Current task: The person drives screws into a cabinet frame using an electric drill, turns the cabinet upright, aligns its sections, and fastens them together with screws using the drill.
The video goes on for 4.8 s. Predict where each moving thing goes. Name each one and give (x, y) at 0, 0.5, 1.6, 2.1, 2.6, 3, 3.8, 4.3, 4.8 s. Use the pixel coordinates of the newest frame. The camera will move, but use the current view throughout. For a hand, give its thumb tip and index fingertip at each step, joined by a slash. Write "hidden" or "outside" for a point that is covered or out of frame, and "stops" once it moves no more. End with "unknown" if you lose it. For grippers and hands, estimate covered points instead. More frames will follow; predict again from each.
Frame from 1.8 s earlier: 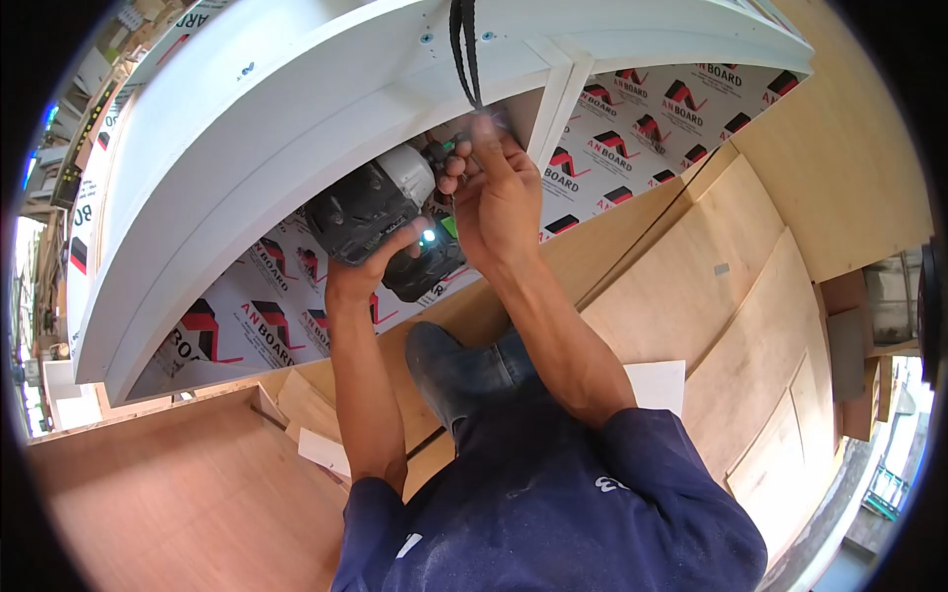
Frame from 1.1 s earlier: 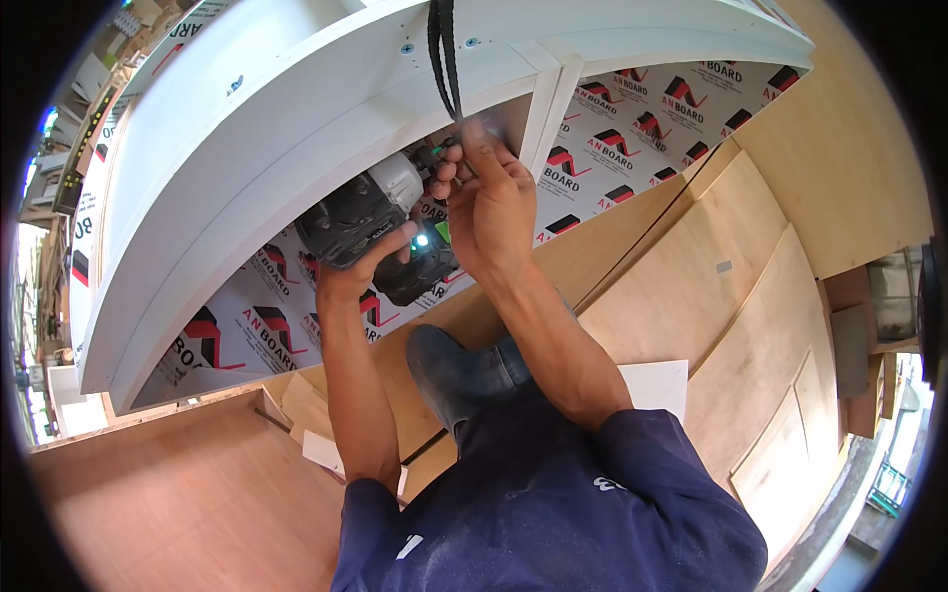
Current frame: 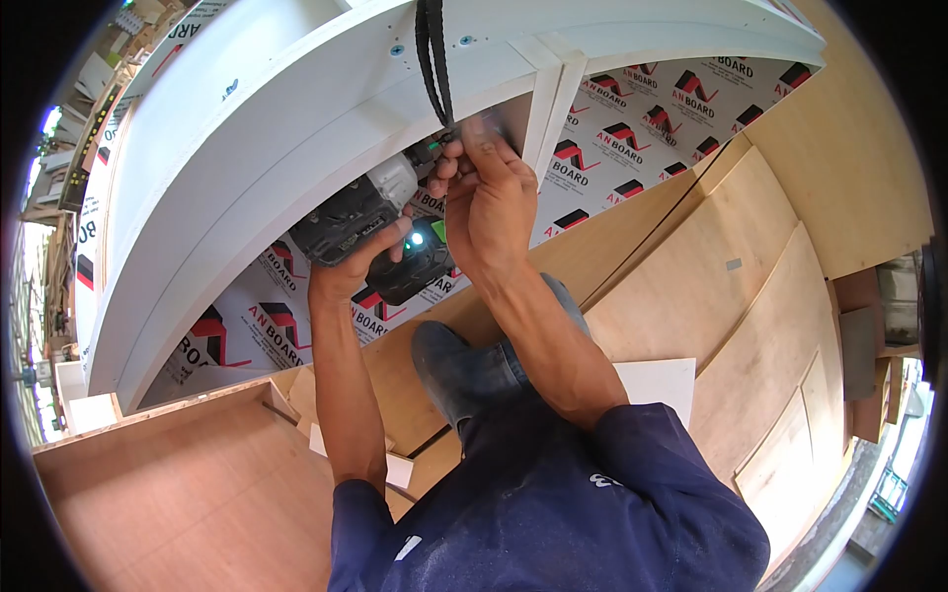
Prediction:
right hand: (481, 122)/(453, 125) (484, 120)/(451, 122) (479, 124)/(456, 145) (478, 125)/(453, 144) (480, 125)/(453, 141) (483, 123)/(459, 140) (500, 150)/(553, 105) (501, 148)/(563, 98) (506, 148)/(574, 100)

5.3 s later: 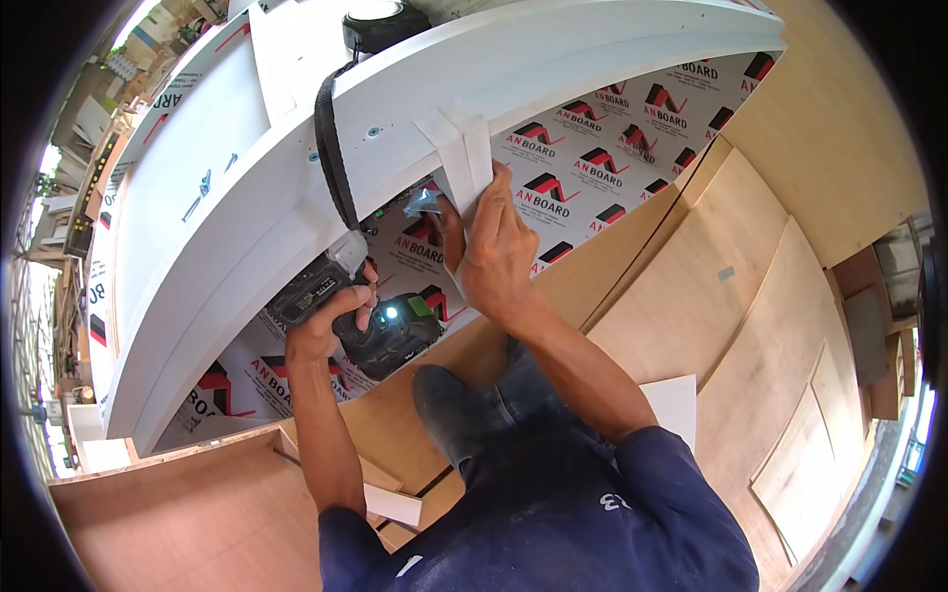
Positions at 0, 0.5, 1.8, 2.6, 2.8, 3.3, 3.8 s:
cordless drill: (326, 287) (324, 284) (329, 277) (338, 269) stops
left hand: (363, 291)/(368, 273) (361, 292)/(364, 272) (362, 287)/(367, 275) (371, 279)/(377, 267) (372, 276)/(378, 265) (377, 277)/(384, 264) (380, 277)/(388, 263)

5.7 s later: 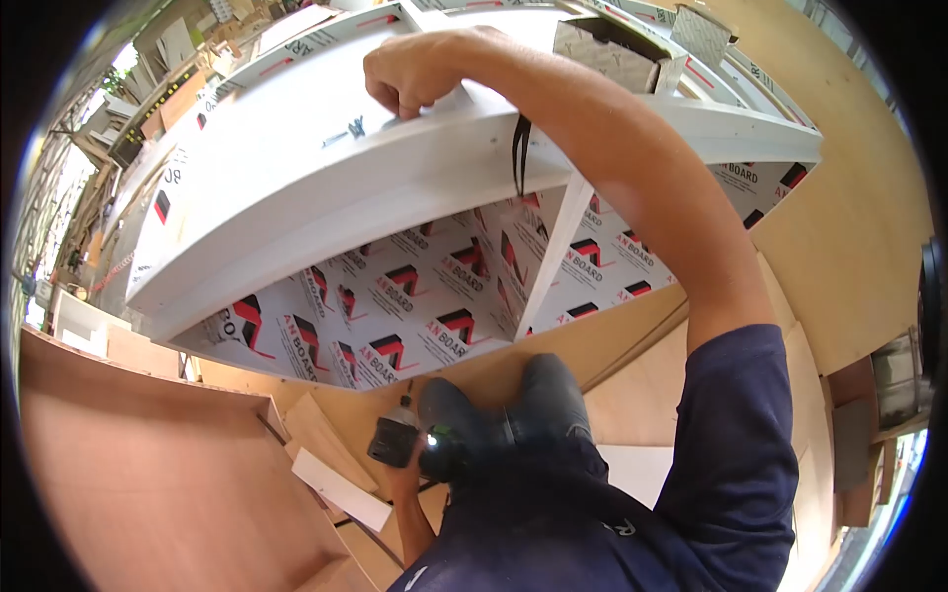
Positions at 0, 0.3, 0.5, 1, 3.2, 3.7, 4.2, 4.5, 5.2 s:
cordless drill: (400, 440) (402, 443) (403, 445) (426, 435) (399, 441) (399, 444) (400, 446) (395, 437) (390, 410)
small metal screw: hidden hidden (502, 298) (497, 358) (426, 367) (426, 371) (427, 374) (425, 363) (434, 339)

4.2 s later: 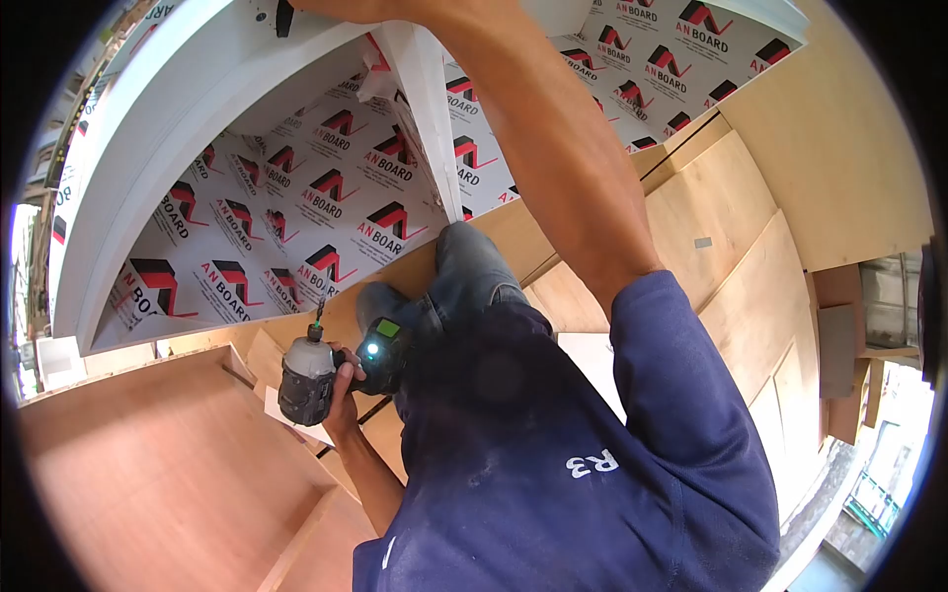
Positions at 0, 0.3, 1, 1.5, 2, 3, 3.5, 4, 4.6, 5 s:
cordless drill: (315, 377) (305, 368) (291, 339) (292, 314) (433, 309) (601, 260) (603, 289) stops
small metal screw: (324, 293) (320, 281) (323, 252) (318, 232) hidden hidden hidden hidden hidden hidden
left hand: (348, 367)/(331, 346) (340, 360)/(324, 337) (328, 331)/(314, 309) (327, 305)/(310, 285) (448, 331)/(429, 282) (466, 71)/(395, 33) (457, 84)/(407, 48) (454, 81)/(397, 55) (445, 86)/(393, 71) (446, 87)/(403, 73)
right hand: outside outside outside outside (507, 221)/(498, 191) (602, 268)/(610, 246) (611, 295)/(613, 280) (573, 224)/(558, 201) (506, 202)/(485, 183) (498, 206)/(476, 192)

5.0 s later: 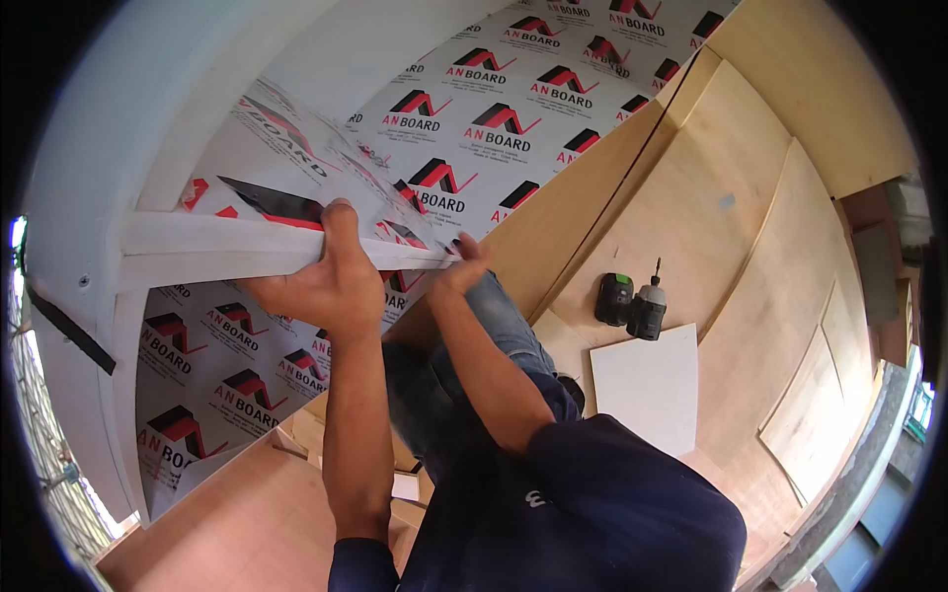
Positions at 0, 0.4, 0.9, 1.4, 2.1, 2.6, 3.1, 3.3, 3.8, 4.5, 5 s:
left hand: (331, 197)/(274, 203) (313, 195)/(275, 210) (341, 378)/(252, 335) unknown
right hand: (485, 241)/(457, 230) (486, 231)/(462, 221) (483, 192)/(462, 185) unknown

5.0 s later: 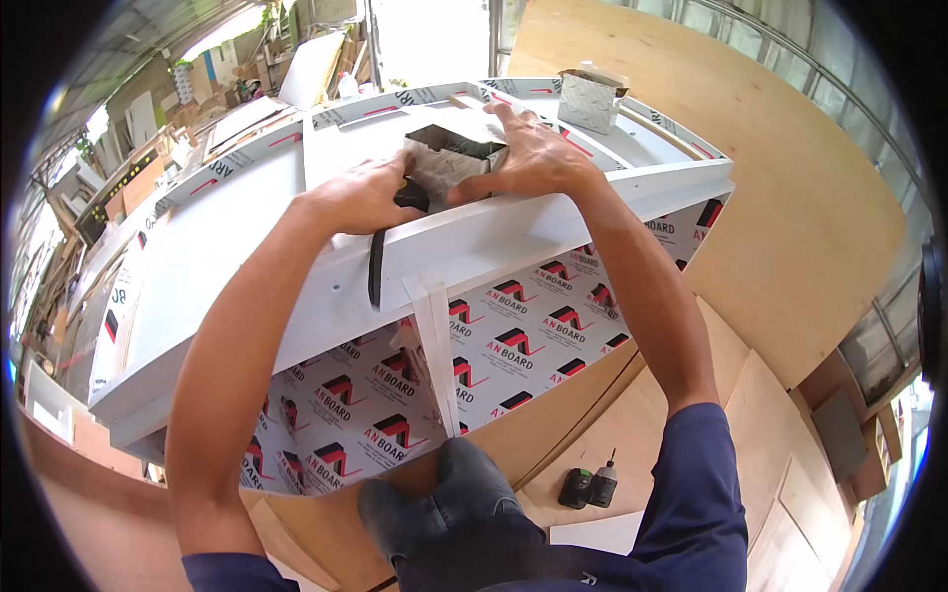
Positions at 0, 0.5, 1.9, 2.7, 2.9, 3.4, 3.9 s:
black tape measure with strap: (410, 195) (369, 146) (300, 331) (614, 550) (600, 557) stops
open cardboard screw box: (453, 164) hidden (627, 588) (651, 564) stops
left hand: (417, 212)/(405, 163) (392, 158)/(378, 138) (341, 384)/(314, 275) (570, 497)/(578, 466) (460, 412)/(458, 389) (364, 264)/(338, 229) (399, 280)/(346, 228)
right hand: (463, 203)/(500, 111) (530, 89)/(553, 63) (598, 591)/outside (606, 541)/(602, 549) (591, 556)/(592, 557) (714, 348)/(724, 344) (593, 111)/(607, 96)

